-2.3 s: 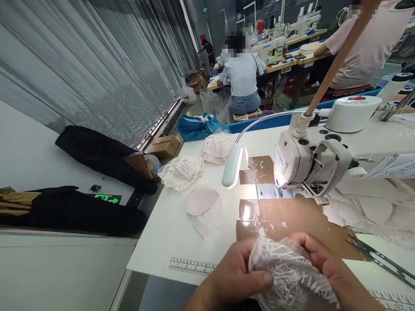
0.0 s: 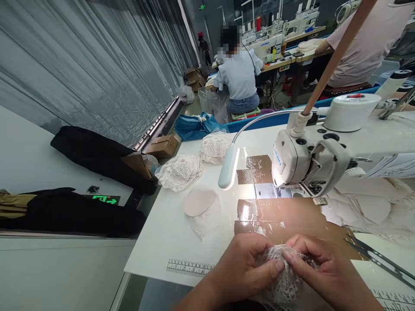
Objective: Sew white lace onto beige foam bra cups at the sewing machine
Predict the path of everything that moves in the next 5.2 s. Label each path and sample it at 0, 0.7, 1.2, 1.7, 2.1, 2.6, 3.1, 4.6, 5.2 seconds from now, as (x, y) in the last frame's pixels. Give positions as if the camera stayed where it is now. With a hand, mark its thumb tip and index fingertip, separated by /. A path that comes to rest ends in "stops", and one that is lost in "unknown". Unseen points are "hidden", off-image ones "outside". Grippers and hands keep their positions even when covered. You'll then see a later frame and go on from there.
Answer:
beige foam bra cup with white lace: (283, 276) (242, 232) (261, 203) (262, 202) (261, 197) (259, 195) (272, 240) (283, 242) (268, 224)
left hand: (284, 267)/(279, 270) (227, 205)/(229, 211) (284, 226)/(282, 222) (279, 211)/(285, 209) (276, 202)/(281, 205) (270, 197)/(275, 189) (265, 215)/(271, 202) (282, 227)/(282, 205) (266, 212)/(277, 197)
right hand: (284, 251)/(299, 271) (307, 237)/(298, 231) (301, 216)/(287, 217) (306, 219)/(281, 205) (300, 212)/(275, 195) (307, 217)/(279, 204) (294, 226)/(281, 226) (300, 217)/(285, 207) (299, 210)/(281, 202)

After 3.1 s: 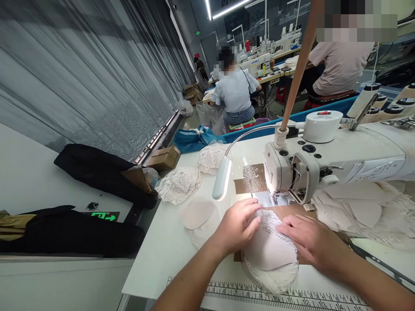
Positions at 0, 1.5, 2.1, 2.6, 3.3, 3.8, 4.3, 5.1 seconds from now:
beige foam bra cup with white lace: (270, 251) (283, 252) (267, 234) (263, 220) (264, 226) (257, 221) (256, 220) (262, 221)
left hand: (262, 224)/(267, 211) (280, 236)/(279, 214) (264, 222)/(274, 205) (271, 225)/(268, 230) (268, 227)/(269, 229) (275, 241)/(285, 233) (274, 242)/(286, 235) (271, 234)/(278, 218)
right hand: (292, 235)/(280, 235) (297, 225)/(282, 215) (296, 218)/(278, 211) (300, 224)/(289, 225) (302, 238)/(287, 239) (303, 242)/(288, 241) unknown

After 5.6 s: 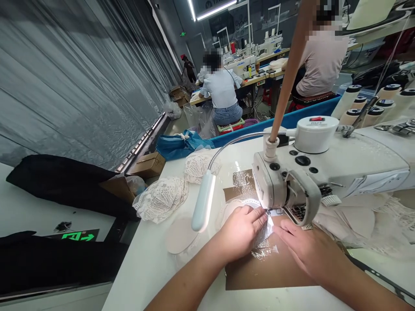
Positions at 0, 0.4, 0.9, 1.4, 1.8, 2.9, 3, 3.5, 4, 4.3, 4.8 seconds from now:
beige foam bra cup with white lace: (248, 220) (245, 213) (240, 208) (254, 243) (260, 248) (254, 227) (254, 227) (250, 220) (248, 215) stops
left hand: (260, 231)/(269, 216) (262, 233)/(271, 224) (258, 220)/(267, 215) (260, 235)/(254, 232) (266, 240)/(263, 236) (261, 236)/(271, 221) (262, 236)/(271, 221) (262, 231)/(270, 217) (264, 235)/(265, 223) (267, 257)/(258, 238) (260, 241)/(259, 242)
right hand: (293, 236)/(274, 228) (292, 232)/(271, 223) (292, 228)/(270, 217) (293, 232)/(272, 221) (294, 235)/(273, 224) (290, 229)/(271, 217) (290, 229)/(271, 218) unknown

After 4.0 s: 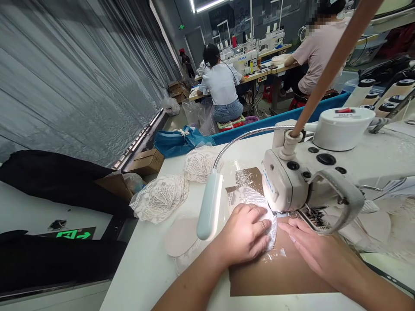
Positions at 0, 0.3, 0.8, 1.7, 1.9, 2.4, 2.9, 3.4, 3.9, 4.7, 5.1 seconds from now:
left hand: (271, 239)/(272, 225) (275, 262)/(265, 241) (267, 244)/(265, 246) (270, 239)/(278, 231) (272, 240)/(278, 230) (273, 238)/(276, 223) (269, 245)/(273, 241) (272, 237)/(264, 241) (268, 232)/(263, 239) (275, 240)/(273, 241) (274, 242)/(275, 238)
right hand: (299, 237)/(277, 222) (300, 239)/(278, 222) (298, 243)/(276, 233) (305, 242)/(279, 229) (306, 240)/(279, 229) (303, 230)/(279, 216) unknown

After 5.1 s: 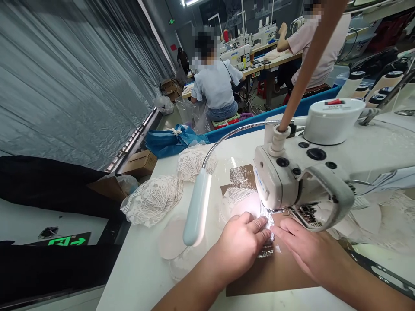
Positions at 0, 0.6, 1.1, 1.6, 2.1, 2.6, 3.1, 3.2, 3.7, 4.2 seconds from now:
beige foam bra cup with white lace: (245, 209) (244, 205) (243, 202) (239, 196) (232, 194) (224, 200) stops
beige foam bra cup with white lace: (176, 245) (176, 245) (176, 245) (176, 245) (176, 245) (171, 270) (274, 278) (272, 272) (272, 263) (280, 262)
left hand: (268, 240)/(270, 235) (267, 227)/(267, 228) (266, 222)/(266, 222) (258, 213)/(258, 205) (240, 207)/(237, 193) (165, 259)/(163, 259) (263, 257)/(260, 246) (270, 251)/(257, 240) (262, 231)/(263, 224) (272, 242)/(274, 231)
right hand: (295, 236)/(271, 227) (295, 231)/(271, 220) (296, 229)/(274, 217) (295, 230)/(270, 215) unknown

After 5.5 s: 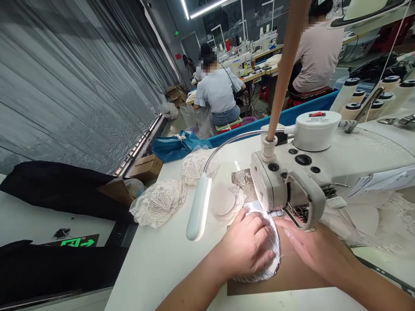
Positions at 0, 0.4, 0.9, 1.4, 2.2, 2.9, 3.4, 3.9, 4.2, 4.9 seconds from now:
beige foam bra cup with white lace: (261, 244) (260, 243) (259, 239) (256, 240) (258, 239) (250, 221) (249, 218) (250, 219) (248, 217) (249, 216)
left hand: (276, 255)/(274, 233) (272, 250)/(274, 231) (268, 240)/(275, 227) (264, 240)/(273, 228) (265, 240)/(271, 224) (258, 227)/(265, 215) (267, 245)/(261, 232) (257, 230)/(255, 236) (266, 244)/(269, 226) (267, 241)/(270, 220)
right hand: (291, 226)/(276, 219) (292, 233)/(272, 225) (292, 234)/(273, 233) (292, 233)/(272, 228) (293, 230)/(271, 219) (292, 230)/(271, 219) (290, 231)/(272, 223) (295, 235)/(271, 224) (298, 237)/(271, 225) (296, 230)/(271, 219)

